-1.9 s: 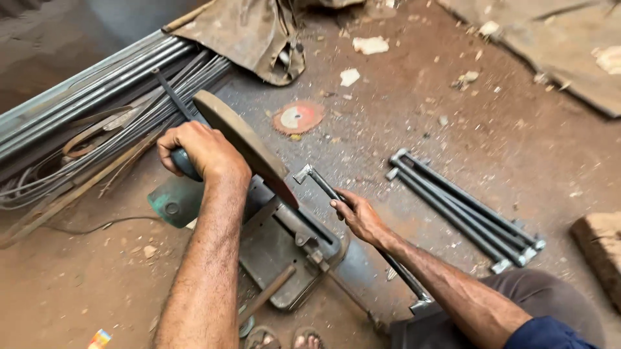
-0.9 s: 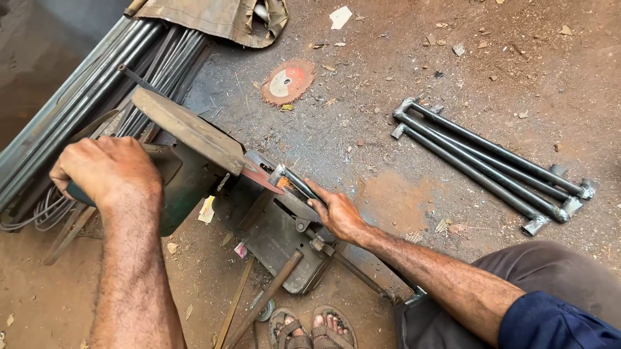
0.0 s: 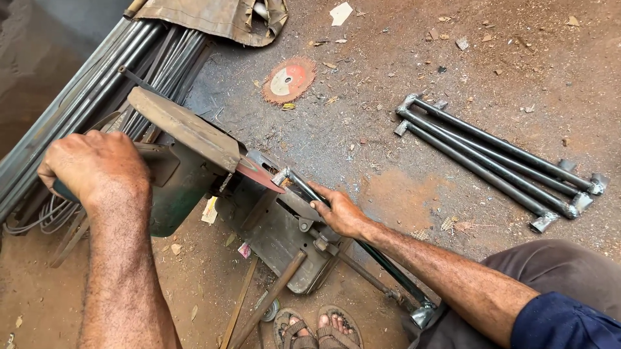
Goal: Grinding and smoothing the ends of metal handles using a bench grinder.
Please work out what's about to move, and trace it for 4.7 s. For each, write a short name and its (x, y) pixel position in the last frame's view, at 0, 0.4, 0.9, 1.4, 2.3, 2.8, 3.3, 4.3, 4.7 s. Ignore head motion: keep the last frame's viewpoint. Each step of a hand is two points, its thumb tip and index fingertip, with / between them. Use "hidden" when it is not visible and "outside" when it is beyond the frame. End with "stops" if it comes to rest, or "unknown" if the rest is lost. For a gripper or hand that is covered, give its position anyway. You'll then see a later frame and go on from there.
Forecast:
dark metal handle with welded ends: (357, 238) (356, 235) (357, 239) (357, 246) (348, 238) (345, 247) (357, 229) (341, 270) (246, 303)
chop saw head with green motor and abrasive disc: (181, 155) (173, 152) (171, 153) (176, 157) (174, 158) (176, 158) (172, 160) (160, 174) (200, 198)
left hand: (119, 175)/(90, 176) (112, 172)/(77, 162) (94, 168)/(67, 153) (101, 175)/(72, 154) (126, 169)/(79, 164) (127, 159)/(82, 163) (110, 167)/(80, 163) (125, 177)/(91, 128) outside/(205, 325)
right hand: (313, 205)/(307, 184) (311, 207)/(305, 183) (311, 210)/(305, 185) (308, 211)/(301, 185) (306, 212)/(296, 187) (299, 215)/(294, 190) (311, 209)/(300, 186) (300, 242)/(296, 223) (216, 281)/(220, 278)

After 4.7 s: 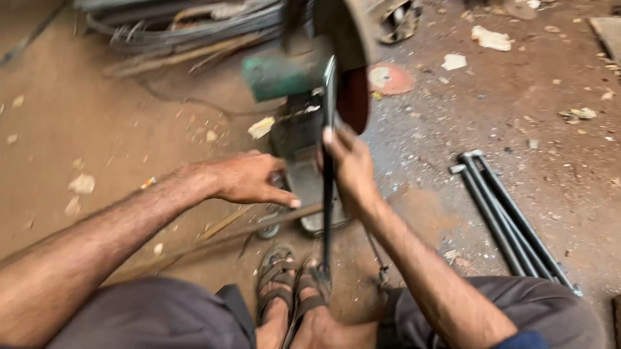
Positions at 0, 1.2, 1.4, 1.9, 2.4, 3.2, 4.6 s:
dark metal handle with welded ends: (329, 170) (225, 216) (221, 217) (249, 219) (248, 218) (223, 200) (427, 194)
chop saw head with green motor and abrasive disc: (325, 58) (325, 58) (325, 58) (325, 58) (325, 58) (325, 58) (333, 35)
left hand: (287, 200)/(269, 176) (239, 215)/(237, 210) (237, 215)/(237, 211) (253, 218)/(252, 216) (252, 217)/(251, 213) (247, 204)/(242, 196) (302, 6)/outside
right hand: (324, 136)/(319, 141) (360, 214)/(359, 202) (367, 221)/(362, 207) (417, 225)/(422, 220) (403, 221)/(406, 217) (331, 213)/(330, 196) (411, 140)/(397, 151)

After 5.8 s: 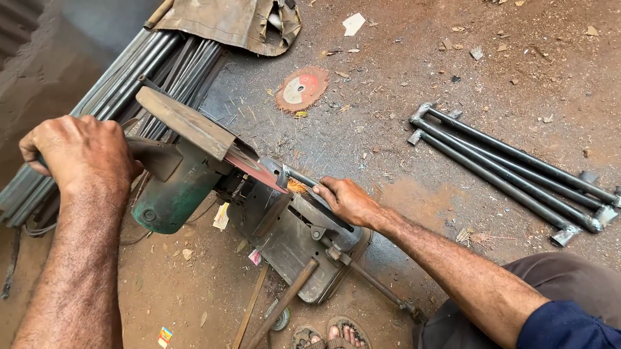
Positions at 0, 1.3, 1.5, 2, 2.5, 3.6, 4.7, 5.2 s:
dark metal handle with welded ends: (367, 223) (367, 234) (365, 233) (366, 230) (370, 228) (372, 222) (343, 214) (348, 207)
chop saw head with green motor and abrasive disc: (186, 150) (188, 152) (189, 151) (190, 153) (189, 154) (193, 159) (200, 156) (194, 171)
left hand: (133, 177)/(76, 169) (122, 170)/(88, 165) (128, 172)/(92, 166) (130, 174)/(91, 168) (124, 170)/(95, 168) (124, 170)/(98, 173) (132, 171)/(91, 172) (131, 189)/(95, 189)
right hand: (315, 190)/(318, 195) (315, 191)/(317, 204) (315, 193)/(317, 200) (317, 192)/(319, 198) (320, 189)/(318, 203) (323, 188)/(322, 203) (340, 200)/(334, 201) (328, 191)/(328, 182)

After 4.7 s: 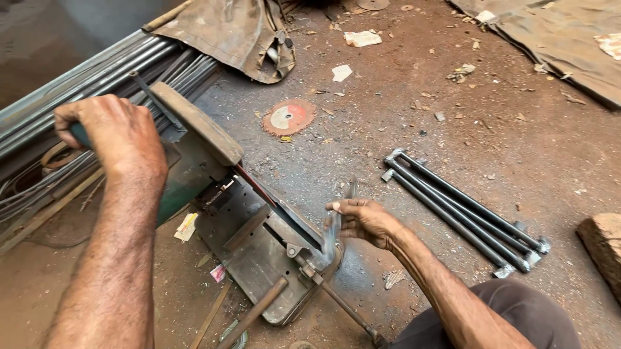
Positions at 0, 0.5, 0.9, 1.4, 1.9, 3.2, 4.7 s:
dark metal handle with welded ends: (338, 221) (347, 212) (355, 235) (360, 245) (360, 232) (366, 229) (211, 298)
chop saw head with green motor and abrasive disc: (189, 147) (181, 162) (181, 156) (184, 151) (186, 148) (188, 150) (246, 178)
left hand: (129, 145)/(86, 136) (129, 162)/(92, 154) (129, 149)/(104, 148) (129, 147)/(89, 142) (133, 150)/(106, 143) (134, 153)/(106, 145) (210, 309)/(211, 289)
right hand: (338, 206)/(329, 208) (331, 194)/(329, 187) (323, 204)/(317, 205) (324, 202)/(310, 215) (322, 199)/(315, 209) (330, 198)/(319, 214) (237, 286)/(236, 273)

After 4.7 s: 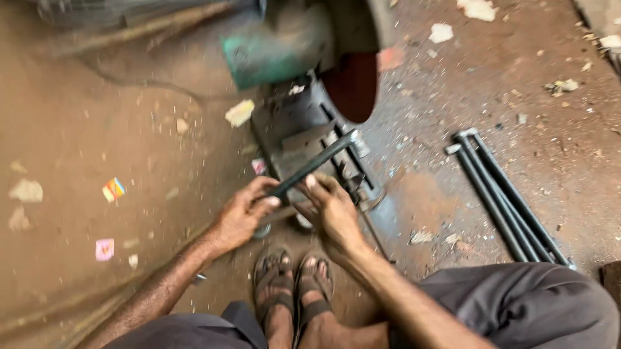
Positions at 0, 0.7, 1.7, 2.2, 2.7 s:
dark metal handle with welded ends: (281, 189) (219, 240) (244, 243) (242, 242) (216, 246)
left hand: (274, 200)/(276, 186) (243, 235)/(241, 229) (253, 242)/(251, 236) (252, 241)/(249, 235) (240, 239)/(233, 233)
right hand: (318, 182)/(312, 175) (390, 210)/(394, 200) unknown

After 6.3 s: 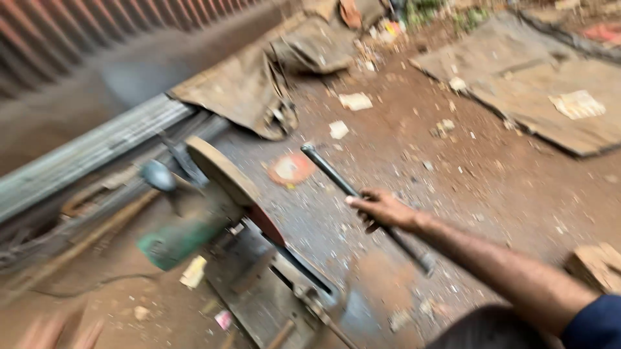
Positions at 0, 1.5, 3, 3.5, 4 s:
dark metal handle with welded ends: (367, 207) (365, 252) (371, 251) (375, 250) (349, 255)
chop saw head with green motor and abrasive disc: (212, 199) (205, 172) (232, 178) (229, 174) (213, 180)
left hand: (88, 309)/(57, 267) (147, 167)/(127, 160) outside outside (90, 199)/(80, 197)
right hand: (349, 201)/(354, 208) (319, 238)/(315, 227) (331, 243)/(323, 223) (333, 240)/(323, 224) (319, 243)/(314, 226)

